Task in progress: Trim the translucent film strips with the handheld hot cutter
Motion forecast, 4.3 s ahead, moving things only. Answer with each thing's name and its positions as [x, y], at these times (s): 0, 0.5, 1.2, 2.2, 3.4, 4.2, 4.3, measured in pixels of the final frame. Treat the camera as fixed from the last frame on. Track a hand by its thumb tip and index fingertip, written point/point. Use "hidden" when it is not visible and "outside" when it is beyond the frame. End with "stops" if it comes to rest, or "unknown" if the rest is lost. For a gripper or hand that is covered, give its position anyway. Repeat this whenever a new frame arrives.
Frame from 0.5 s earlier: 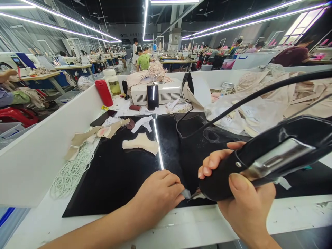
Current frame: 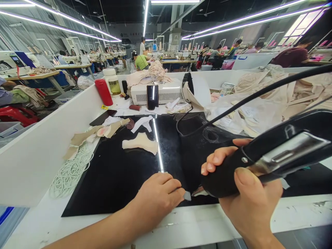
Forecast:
black handheld hot cutter: [272, 152] [271, 151] [273, 154] [271, 148] [212, 145] [180, 152] [179, 153]
translucent Y-shaped film piece: [187, 196] [188, 195] [188, 192] [189, 192] [164, 188] [157, 195] [156, 195]
left hand: [182, 192]/[182, 194] [186, 194]/[185, 191] [189, 205]/[189, 197] [189, 205]/[189, 197] [147, 204]/[148, 190] [148, 200]/[148, 197] [148, 205]/[151, 199]
right hand: [233, 163]/[235, 145] [225, 163]/[230, 146] [230, 164]/[235, 146] [229, 158]/[235, 143] [183, 161]/[190, 142] [159, 163]/[169, 144] [159, 165]/[169, 146]

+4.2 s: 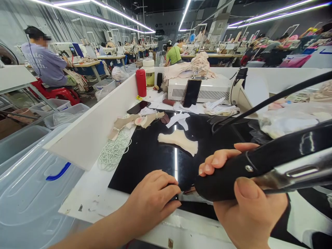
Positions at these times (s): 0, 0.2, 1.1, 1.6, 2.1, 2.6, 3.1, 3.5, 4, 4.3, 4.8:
black handheld hot cutter: [270, 165] [267, 166] [257, 173] [257, 174] [298, 161] [280, 160] [269, 162] [268, 172] [260, 183] [263, 180] [300, 166]
translucent Y-shaped film piece: [191, 196] [190, 196] [187, 196] [188, 196] [204, 195] [206, 197] [204, 197] [200, 198] [196, 195] [196, 193] [192, 179]
left hand: [181, 198]/[180, 195] [181, 203]/[183, 198] [176, 201]/[179, 199] [176, 199]/[180, 198] [189, 199]/[203, 182] [192, 212]/[206, 185] [191, 216]/[208, 185] [190, 218]/[209, 182] [192, 218]/[209, 184] [192, 218]/[207, 185] [177, 173]/[173, 175]
right hand: [232, 170]/[238, 150] [231, 172]/[237, 152] [239, 176]/[240, 152] [238, 178]/[241, 152] [265, 152]/[290, 134] [246, 153]/[268, 141] [238, 155]/[264, 143] [240, 166]/[258, 150] [250, 187]/[256, 161] [245, 179]/[255, 158] [272, 154]/[301, 141]

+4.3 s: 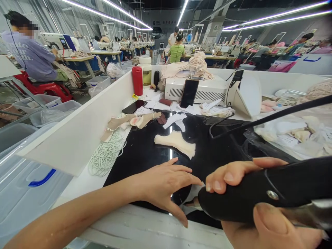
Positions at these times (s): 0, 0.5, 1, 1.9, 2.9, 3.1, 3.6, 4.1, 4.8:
black handheld hot cutter: [270, 192] [306, 176] [323, 159] [306, 166] [304, 196] [313, 191] [310, 176] [308, 184] [300, 193]
translucent Y-shaped film piece: [193, 197] [189, 183] [187, 186] [186, 186] [187, 186] [192, 185] [195, 195] [198, 197] [197, 194]
left hand: [188, 223]/[203, 189] [174, 176]/[170, 179] [195, 210]/[196, 181] [190, 217]/[195, 181] [190, 216]/[197, 182] [184, 187]/[188, 185] [189, 195]/[196, 195] [193, 210]/[201, 198] [191, 209]/[201, 195]
right hand: [251, 191]/[259, 166] [277, 163]/[305, 149] [258, 157]/[273, 143] [254, 168]/[265, 151] [267, 187]/[279, 168] [276, 182]/[294, 166] [267, 168]/[301, 153] [271, 179]/[284, 157] [287, 191]/[294, 166]

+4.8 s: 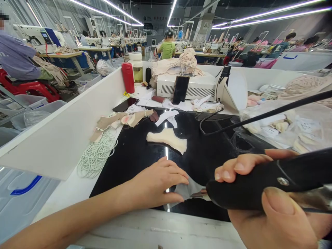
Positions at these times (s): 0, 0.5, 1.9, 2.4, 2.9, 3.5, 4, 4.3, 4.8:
black handheld hot cutter: [275, 181] [274, 183] [272, 188] [282, 181] [330, 172] outside outside outside outside
translucent Y-shaped film piece: [189, 188] [191, 188] [189, 184] [191, 185] [190, 184] [192, 184] [188, 185] [184, 183] [182, 180]
left hand: [184, 203]/[192, 189] [185, 203]/[192, 193] [182, 217]/[193, 194] [182, 219]/[188, 196] [188, 221]/[195, 193] [186, 216]/[194, 194] [182, 191]/[189, 180] [173, 177]/[176, 171] [172, 176]/[174, 178]
right hand: [263, 180]/[271, 156] [260, 181]/[275, 156] [249, 183]/[258, 158] [264, 173]/[274, 153] [266, 165]/[283, 151] [278, 160]/[306, 151] [274, 159]/[298, 150] [298, 156]/[299, 146] [217, 172]/[212, 160]

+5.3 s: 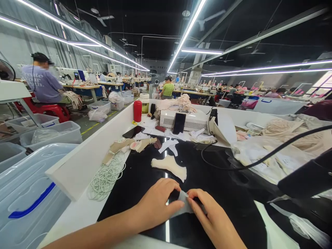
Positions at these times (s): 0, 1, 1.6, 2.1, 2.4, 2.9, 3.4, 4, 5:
translucent Y-shaped film piece: [183, 203] [171, 163] hidden hidden hidden hidden hidden hidden hidden
translucent Y-shaped film piece: hidden hidden hidden [270, 232] [270, 232] [269, 231] [300, 216] outside [213, 230]
left hand: [180, 206]/[181, 196] [166, 159]/[165, 161] [164, 158]/[164, 161] [204, 210]/[204, 217] [214, 236]/[217, 248] outside outside outside [213, 216]/[202, 215]
right hand: [189, 198]/[188, 204] [177, 162]/[175, 167] [181, 186]/[176, 186] outside outside outside unknown

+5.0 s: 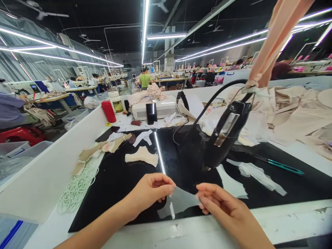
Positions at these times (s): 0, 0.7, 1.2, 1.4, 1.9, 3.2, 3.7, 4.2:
translucent Y-shaped film piece: [179, 201] [160, 198] [162, 200] [177, 208] [164, 200] [170, 191] stops
translucent film strip: hidden hidden hidden hidden hidden hidden [264, 167] [234, 193]
left hand: [178, 189]/[173, 191] [156, 186]/[156, 189] [161, 189]/[163, 192] [170, 199]/[169, 202] [159, 180]/[161, 187] [158, 192]/[164, 191] stops

